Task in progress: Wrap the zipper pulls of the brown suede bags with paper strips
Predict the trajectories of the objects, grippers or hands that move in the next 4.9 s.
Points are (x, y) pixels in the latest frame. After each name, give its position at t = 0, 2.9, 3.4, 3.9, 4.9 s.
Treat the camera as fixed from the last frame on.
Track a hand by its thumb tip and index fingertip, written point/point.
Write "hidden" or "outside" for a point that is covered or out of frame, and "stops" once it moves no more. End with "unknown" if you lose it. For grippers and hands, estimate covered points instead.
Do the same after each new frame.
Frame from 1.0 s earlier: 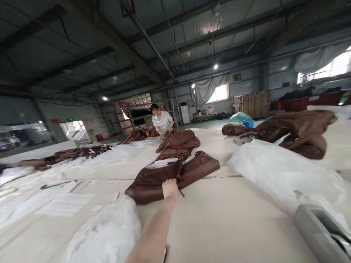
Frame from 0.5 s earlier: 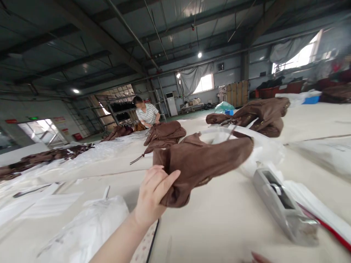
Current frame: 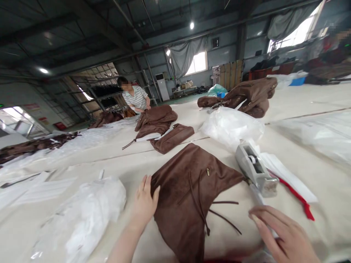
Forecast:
brown suede bag: (188, 194) (186, 176) stops
bunch of white paper squares: hidden hidden (136, 187) (162, 180) (264, 153)
right hand: (255, 226)/(249, 220) (208, 205)/(197, 185) (210, 201)/(199, 187) (208, 204)/(201, 186) (335, 232)/(322, 222)

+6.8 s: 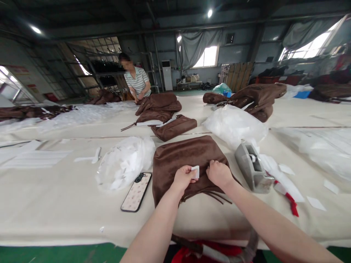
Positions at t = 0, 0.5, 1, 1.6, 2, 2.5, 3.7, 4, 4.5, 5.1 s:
small white paper wrapper: (195, 172) (196, 177) (198, 179) (199, 173) (199, 175) hidden hidden (201, 174) stops
left hand: (199, 169)/(197, 171) (197, 176)/(196, 178) (198, 178)/(199, 183) (202, 173)/(203, 175) (201, 176)/(202, 179) (200, 180)/(202, 175) (197, 184)/(200, 173) (199, 174)/(202, 177) (200, 177)/(200, 178) (199, 177)/(199, 179)
right hand: (209, 166)/(212, 167) (210, 170)/(212, 172) (204, 174)/(206, 179) (206, 178)/(203, 179) (202, 175)/(203, 180) (204, 172)/(202, 178) (202, 172)/(206, 181) (200, 172)/(202, 181) (274, 171)/(271, 171) (274, 178)/(272, 182)

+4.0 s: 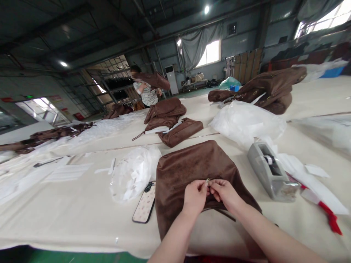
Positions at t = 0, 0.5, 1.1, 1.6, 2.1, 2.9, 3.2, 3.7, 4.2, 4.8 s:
piece of clear tape: hidden hidden (291, 182) (282, 176) (292, 192) (213, 184) (208, 184) (209, 188) (209, 187) hidden
left hand: (205, 182)/(210, 186) (207, 185)/(208, 186) (207, 185)/(207, 187) (207, 186)/(207, 187) (207, 186)/(207, 186) (203, 189)/(202, 179) (204, 190)/(204, 181) (207, 188)/(210, 189) (208, 191)/(211, 190) (206, 191)/(205, 194)
right hand: (207, 181)/(210, 190) (295, 177)/(293, 176) (297, 187)/(296, 190) (283, 176)/(283, 180) (297, 194)/(295, 201) (213, 184)/(216, 192) (209, 184)/(212, 191) (208, 190)/(210, 197) (206, 190)/(211, 196) (210, 185)/(215, 195)

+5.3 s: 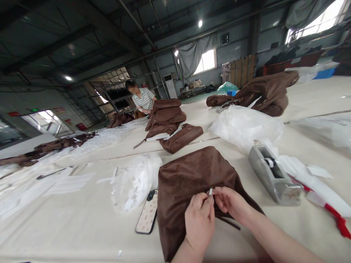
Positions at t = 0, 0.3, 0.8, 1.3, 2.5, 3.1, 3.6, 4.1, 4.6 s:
small white paper wrapper: (211, 192) (211, 200) (220, 190) hidden hidden hidden hidden hidden hidden
left hand: (209, 204)/(215, 197) (203, 191)/(208, 192) (216, 184)/(215, 183) (216, 185)/(217, 184) (202, 210)/(192, 172) (202, 211)/(193, 173) (185, 213)/(176, 195) (197, 228)/(180, 189) (194, 235)/(179, 189)
right hand: (213, 189)/(214, 199) (210, 193)/(214, 200) (221, 192)/(223, 198) (219, 184)/(221, 192) (214, 189)/(213, 192) (219, 187)/(220, 188) (208, 238)/(203, 231) (191, 251)/(196, 258) (192, 260)/outside

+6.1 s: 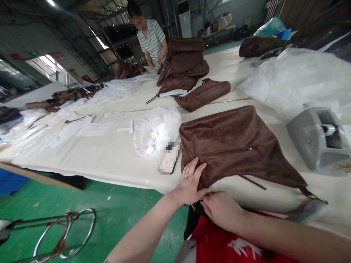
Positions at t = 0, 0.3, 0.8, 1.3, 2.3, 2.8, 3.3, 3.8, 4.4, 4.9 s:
left hand: (207, 192)/(206, 164) (211, 187)/(209, 163) (200, 193)/(209, 165) (198, 188)/(209, 166) (211, 186)/(210, 165) (213, 186)/(210, 166) (204, 172)/(201, 160) (212, 151)/(198, 138) (215, 145)/(202, 132) (232, 150)/(219, 129)
right hand: (204, 202)/(204, 201) (201, 200)/(203, 205) (212, 200)/(215, 205) (209, 196)/(212, 198) (216, 200)/(216, 205) (200, 214)/(202, 219) (213, 217)/(214, 217) (229, 218)/(230, 218) outside outside

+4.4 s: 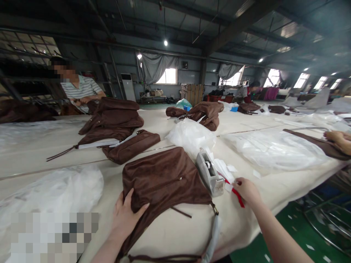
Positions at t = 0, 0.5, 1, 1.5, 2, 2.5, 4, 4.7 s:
long white paper strip: (227, 175) (230, 170) outside outside outside outside outside outside
left hand: (145, 202)/(131, 189) (154, 204)/(140, 186) outside outside outside outside outside outside
right hand: (236, 182)/(236, 181) (236, 175)/(234, 175) (146, 256)/outside outside (115, 258)/outside outside outside outside

